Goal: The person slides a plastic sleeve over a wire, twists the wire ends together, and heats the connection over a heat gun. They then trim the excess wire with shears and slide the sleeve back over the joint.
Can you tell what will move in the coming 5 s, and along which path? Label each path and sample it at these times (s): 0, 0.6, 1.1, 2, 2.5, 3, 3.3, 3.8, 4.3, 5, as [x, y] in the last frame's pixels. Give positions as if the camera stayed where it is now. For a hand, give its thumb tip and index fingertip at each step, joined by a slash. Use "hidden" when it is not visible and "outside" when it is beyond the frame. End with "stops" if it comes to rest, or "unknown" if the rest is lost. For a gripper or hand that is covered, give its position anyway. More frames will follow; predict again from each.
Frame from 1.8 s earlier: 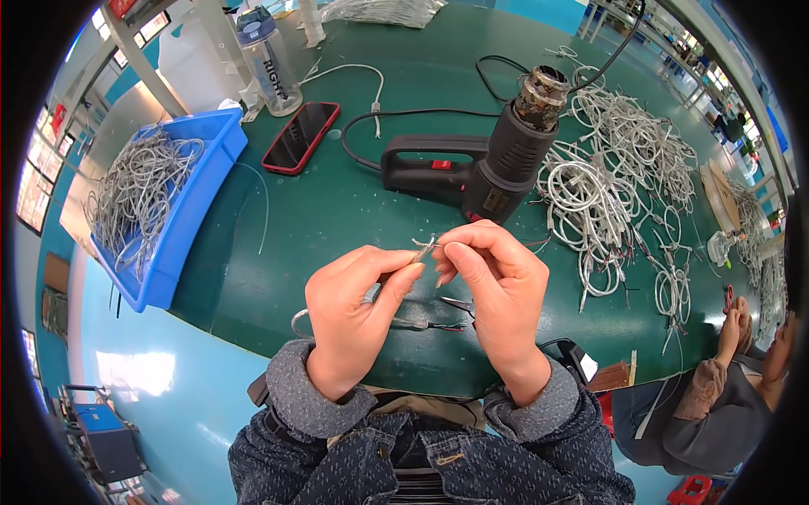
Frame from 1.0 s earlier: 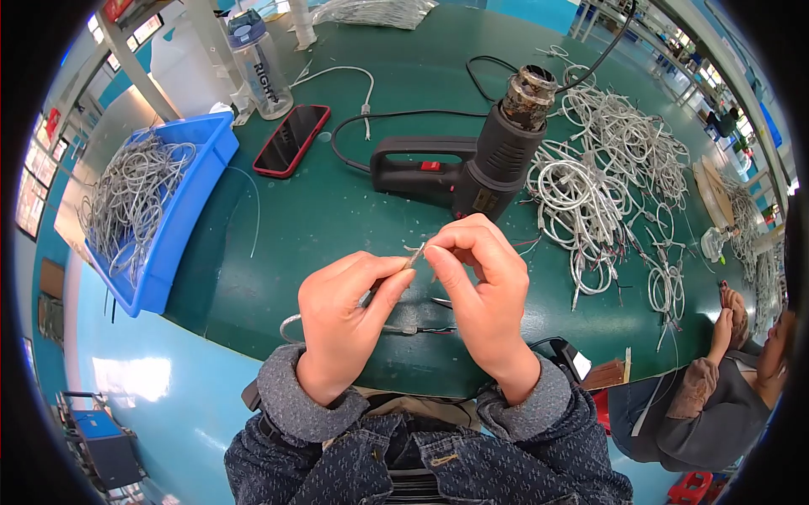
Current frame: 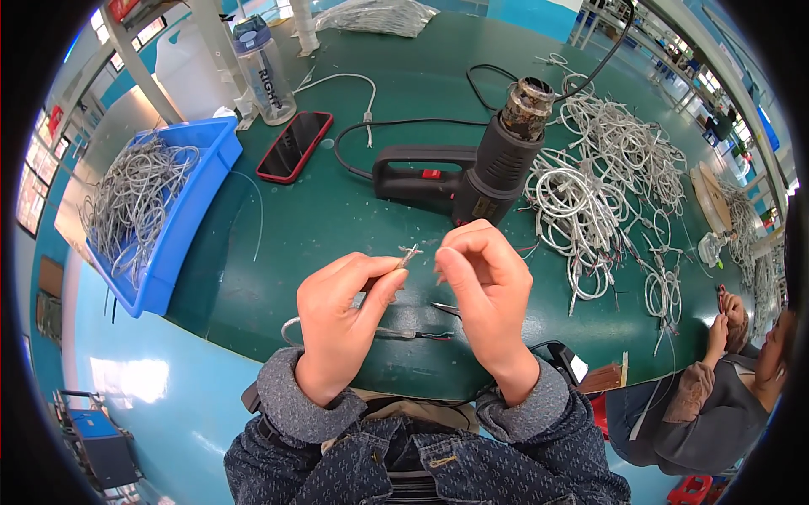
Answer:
silver braided cable with connector: [377, 330] [346, 305] [348, 150] [409, 301] [399, 305] [401, 284] [423, 226] [353, 137] [411, 149] [393, 133]
left hand: [396, 275]/[395, 267] [388, 198]/[403, 203] [435, 84]/[452, 79] [492, 240]/[533, 228] [492, 253]/[533, 254] [500, 232]/[527, 242] [490, 156]/[512, 153] [386, 74]/[398, 64] [458, 86]/[471, 76] [483, 101]/[490, 92]
right hand: [442, 254]/[445, 257] [500, 234]/[498, 246] [507, 240]/[505, 250] [581, 230]/[581, 214] [565, 252]/[570, 246] [568, 215]/[554, 220] [562, 202]/[551, 190] [490, 220]/[479, 212] [472, 253]/[462, 259] [448, 278]/[438, 272]

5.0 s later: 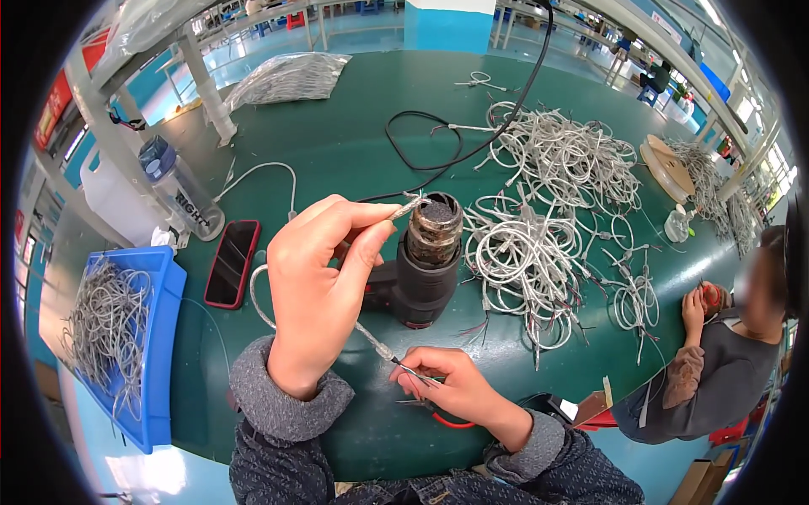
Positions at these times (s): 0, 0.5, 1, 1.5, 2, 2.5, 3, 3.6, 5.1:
silver braided cable with connector: [297, 303] [295, 304] [297, 302] [294, 302] [318, 370] [344, 476] [352, 465] stops
left hand: [382, 229]/[389, 213] [385, 233]/[390, 217] [385, 234]/[392, 217] [380, 233]/[387, 215] [355, 254]/[370, 244] [383, 408]/[398, 411] [389, 397]/[401, 405] [397, 399]/[401, 401] [388, 396]/[402, 397]
right hand: [402, 383]/[392, 378] [401, 385]/[391, 381] [402, 387]/[392, 382] [401, 387]/[390, 381] [402, 383]/[393, 380] [437, 392]/[454, 382] [430, 387]/[439, 379] [429, 382]/[438, 376] [429, 379]/[435, 374]

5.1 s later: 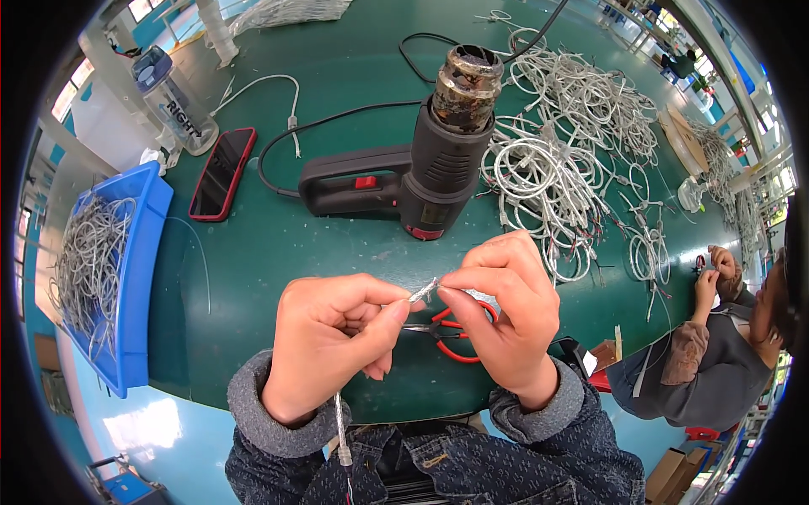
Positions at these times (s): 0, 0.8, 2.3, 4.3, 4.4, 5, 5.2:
silver braided cable with connector: [338, 394] [347, 391] [347, 391] [346, 395] [347, 396] [286, 292] [250, 295]
left hand: [393, 308]/[410, 312] [400, 306]/[403, 298] [408, 310]/[406, 302] [397, 302]/[402, 300] [397, 304]/[403, 302] [336, 269]/[332, 246] [321, 256]/[306, 232]

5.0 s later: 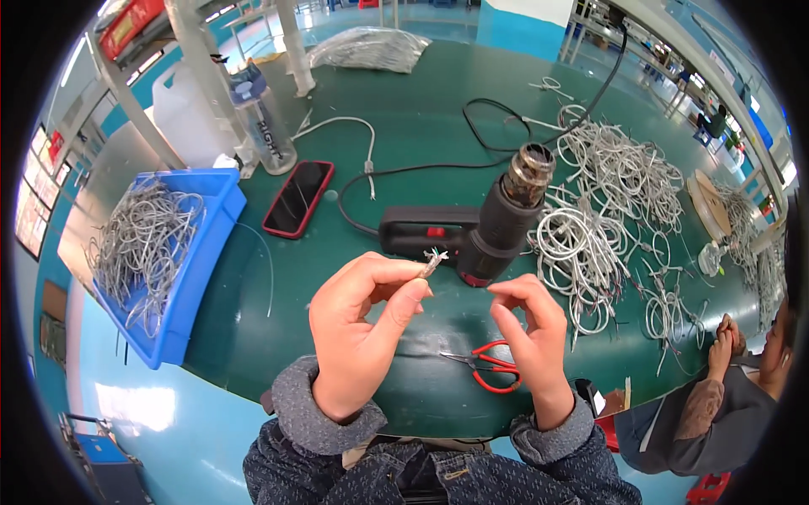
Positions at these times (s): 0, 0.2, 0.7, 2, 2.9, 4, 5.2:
silver braided cable with connector: [379, 303] [358, 299] [326, 181] [318, 169] [368, 442] [357, 478] [132, 355]
left hand: [422, 292]/[421, 274] [418, 279]/[412, 261] [479, 156]/[482, 144] [487, 162]/[490, 149] [409, 356]/[420, 346] unknown
right hand: [496, 311]/[494, 293] [487, 311]/[485, 294] [461, 318]/[457, 304] [445, 335]/[439, 321] [504, 338]/[508, 323] [455, 393]/[456, 391] [454, 324]/[452, 305]

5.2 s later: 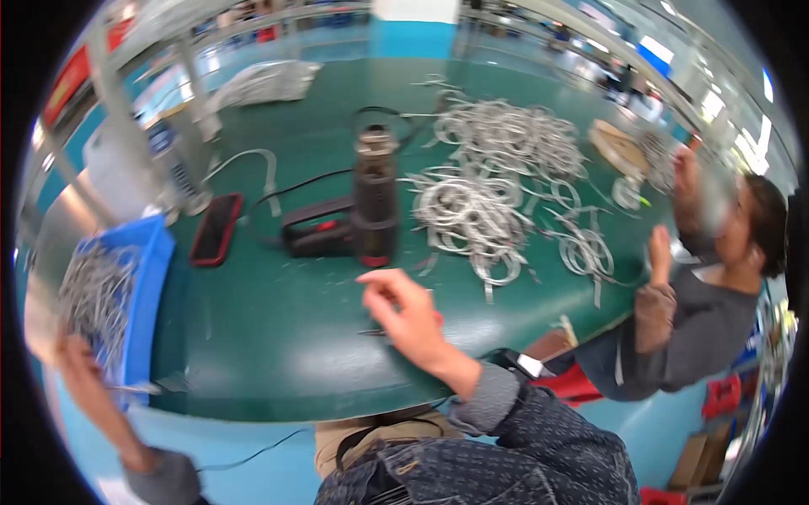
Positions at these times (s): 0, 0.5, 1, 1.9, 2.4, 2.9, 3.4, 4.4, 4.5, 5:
silver braided cable with connector: hidden hidden hidden [492, 186] [506, 196] [560, 175] [388, 376] [357, 382] [357, 367] [360, 351]
right hand: [369, 297]/[362, 280] [379, 293]/[377, 281] [448, 212]/[454, 198] [486, 202]/[488, 193] [501, 203]/[503, 175] [549, 197]/[556, 163] [398, 347]/[369, 289] [363, 338]/[352, 342] [367, 320]/[354, 326] [362, 316]/[358, 322]

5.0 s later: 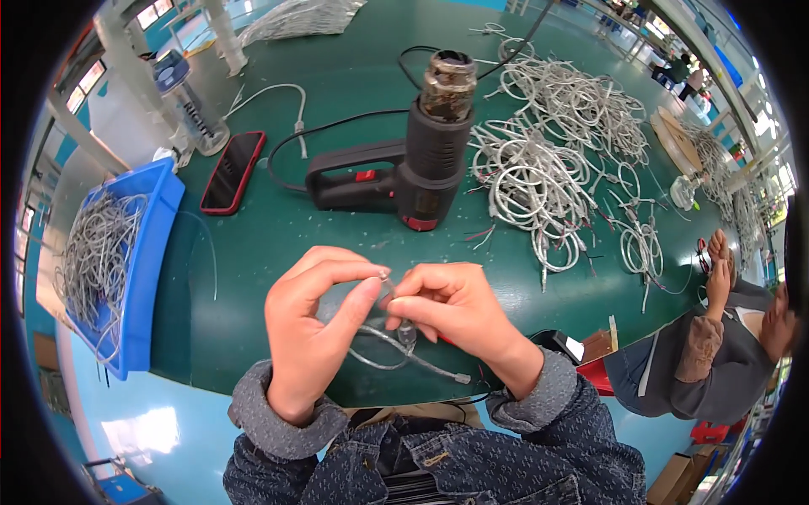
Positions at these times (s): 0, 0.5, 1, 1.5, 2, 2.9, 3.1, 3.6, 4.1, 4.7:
silver braided cable with connector: [386, 351] [394, 347] [392, 362] [390, 361] [385, 371] [396, 376] stops
left hand: [363, 293]/[365, 280] [346, 283]/[351, 271] [346, 303]/[348, 300] [349, 298]/[345, 292] [372, 291]/[376, 284] [371, 310]/[362, 297] [371, 310]/[362, 307] [370, 309]/[366, 300] [368, 308]/[365, 304] [367, 315]/[365, 311]
right hand: [391, 304]/[385, 310] [376, 304]/[383, 308] [366, 325]/[373, 334] [372, 313]/[367, 318] [390, 309]/[379, 316] [391, 323]/[392, 325] [391, 324]/[394, 326] [390, 326]/[396, 326] [387, 328]/[398, 330] [385, 333]/[398, 332]

